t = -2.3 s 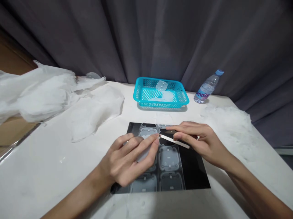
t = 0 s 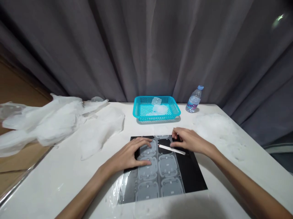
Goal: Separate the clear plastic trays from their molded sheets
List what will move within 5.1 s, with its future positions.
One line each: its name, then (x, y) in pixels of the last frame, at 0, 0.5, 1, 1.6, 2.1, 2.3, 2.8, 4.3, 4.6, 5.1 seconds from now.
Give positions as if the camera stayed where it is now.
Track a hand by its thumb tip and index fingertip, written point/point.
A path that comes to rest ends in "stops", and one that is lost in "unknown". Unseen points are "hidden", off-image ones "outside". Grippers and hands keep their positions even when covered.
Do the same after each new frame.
clear plastic tray: (148, 149) (153, 149) (161, 151) stops
molded sheet of clear trays: (158, 169) (163, 170) (174, 169) stops
white craft knife: (172, 149) (181, 139) (183, 159) (178, 167) (179, 171) (179, 171) (176, 171) (181, 166) (179, 167) (183, 164)
left hand: (152, 162)/(152, 149) (160, 166)/(158, 152) (169, 163)/(164, 150) (164, 167)/(160, 154) (163, 166)/(161, 152) (164, 166)/(161, 152) (164, 166)/(161, 152) (165, 168)/(162, 150) stops
right hand: (171, 141)/(174, 137) (175, 146)/(180, 146) (169, 160)/(167, 161) (164, 160)/(163, 160) (163, 163)/(163, 166) (163, 163)/(163, 166) (162, 162)/(161, 166) (165, 162)/(165, 165) (164, 162)/(163, 165) (168, 162)/(167, 163)

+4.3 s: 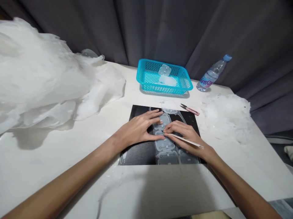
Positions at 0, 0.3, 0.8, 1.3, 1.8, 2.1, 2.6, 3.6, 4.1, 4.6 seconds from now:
white craft knife: (185, 140) (182, 141) (187, 138) (185, 137) (186, 135) (183, 136) (188, 134) (186, 137) (189, 137) (181, 141)

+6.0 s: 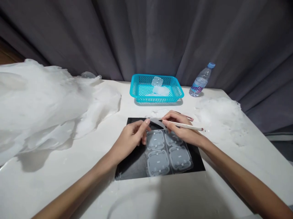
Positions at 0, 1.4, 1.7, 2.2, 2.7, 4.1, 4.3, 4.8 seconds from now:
clear plastic tray: (156, 123) (152, 127) (154, 134) (158, 140) (157, 137) (151, 130) (151, 132) (151, 133)
white craft knife: (184, 126) (179, 127) (172, 128) (165, 128) (166, 119) (171, 126) (172, 128) (176, 136)
left hand: (152, 122)/(149, 132) (159, 131)/(159, 132) (157, 136)/(156, 139) (158, 135)/(160, 140) (156, 135)/(154, 141) (152, 124)/(149, 127) (159, 130)/(154, 128) (158, 131)/(155, 132)
right hand: (162, 123)/(161, 125) (168, 127)/(169, 126) (157, 124)/(153, 121) (155, 130)/(158, 133) (159, 116)/(160, 119) (157, 126)/(158, 128) (158, 130)/(159, 130) (161, 131)/(159, 131)

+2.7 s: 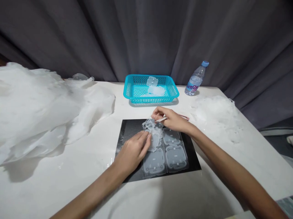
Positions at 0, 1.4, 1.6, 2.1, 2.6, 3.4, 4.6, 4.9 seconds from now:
clear plastic tray: (153, 139) (146, 132) (146, 133) (146, 135) (147, 136) (148, 135) (155, 136) (155, 136)
white craft knife: (161, 120) (166, 127) (167, 129) (171, 137) (170, 140) (172, 138) (183, 125) (182, 122)
left hand: (151, 137)/(150, 143) (147, 126)/(144, 129) (153, 132)/(149, 130) (153, 133)/(150, 134) (154, 133)/(152, 133) (153, 132)/(150, 131) (152, 136)/(155, 147) (154, 136)/(156, 148)
right hand: (154, 118)/(155, 120) (151, 128)/(154, 130) (153, 132)/(154, 132) (156, 133)/(154, 134) (157, 132)/(156, 134) (156, 132)/(150, 123) (158, 127)/(162, 132) (159, 123)/(162, 131)

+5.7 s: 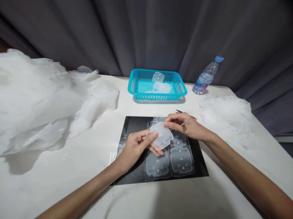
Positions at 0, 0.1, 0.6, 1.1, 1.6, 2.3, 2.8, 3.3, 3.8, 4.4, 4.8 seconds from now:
clear plastic tray: (160, 136) (160, 135) (161, 131) (162, 131) (159, 134) (157, 148) stops
white craft knife: (185, 122) (185, 122) (186, 121) (192, 122) (186, 136) (187, 139) (189, 142) (174, 132) stops
pink thread snips: (186, 115) (186, 115) (186, 115) (186, 115) (186, 115) (186, 115) (186, 115) (186, 115) (185, 114) (176, 139) (175, 140)
left hand: (161, 134)/(162, 143) (160, 133)/(163, 140) (164, 140)/(165, 134) (160, 141)/(160, 144) (157, 137)/(157, 138) (158, 139)/(158, 141) (158, 138)/(160, 140) (159, 137)/(159, 141) (158, 136)/(156, 140) (163, 140)/(161, 141) (163, 141)/(161, 144)
right hand: (163, 125)/(166, 130) (163, 125)/(166, 130) (166, 124)/(168, 127) (170, 127)/(169, 125) (160, 137)/(160, 132) (163, 140)/(161, 139) (163, 138)/(162, 139) (175, 125)/(176, 126) (188, 114)/(187, 115) (174, 142)/(166, 140) (174, 141)/(166, 137)

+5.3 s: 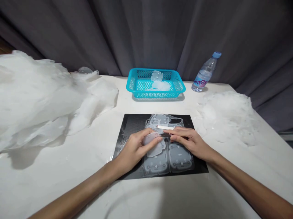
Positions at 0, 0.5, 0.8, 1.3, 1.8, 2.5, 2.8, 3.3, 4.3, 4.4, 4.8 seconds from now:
clear plastic tray: (154, 144) (154, 145) (154, 145) (154, 145) (154, 145) (132, 149) stops
pink thread snips: (171, 136) (171, 136) (170, 136) (170, 136) (171, 136) (158, 138) (144, 140) (142, 143) (140, 143) stops
left hand: (161, 138)/(157, 142) (161, 138)/(159, 141) (162, 138)/(159, 141) (162, 138)/(156, 144) (162, 138)/(154, 145) (140, 139)/(134, 146) (139, 143)/(129, 150) (139, 143)/(128, 151) (139, 142)/(130, 150) stops
right hand: (171, 138)/(163, 131) (171, 138)/(162, 131) (171, 137)/(162, 130) (172, 138)/(162, 130) (172, 137)/(163, 129) (162, 138)/(153, 131) (150, 140)/(142, 135) (151, 141)/(143, 134) (149, 141)/(141, 135) stops

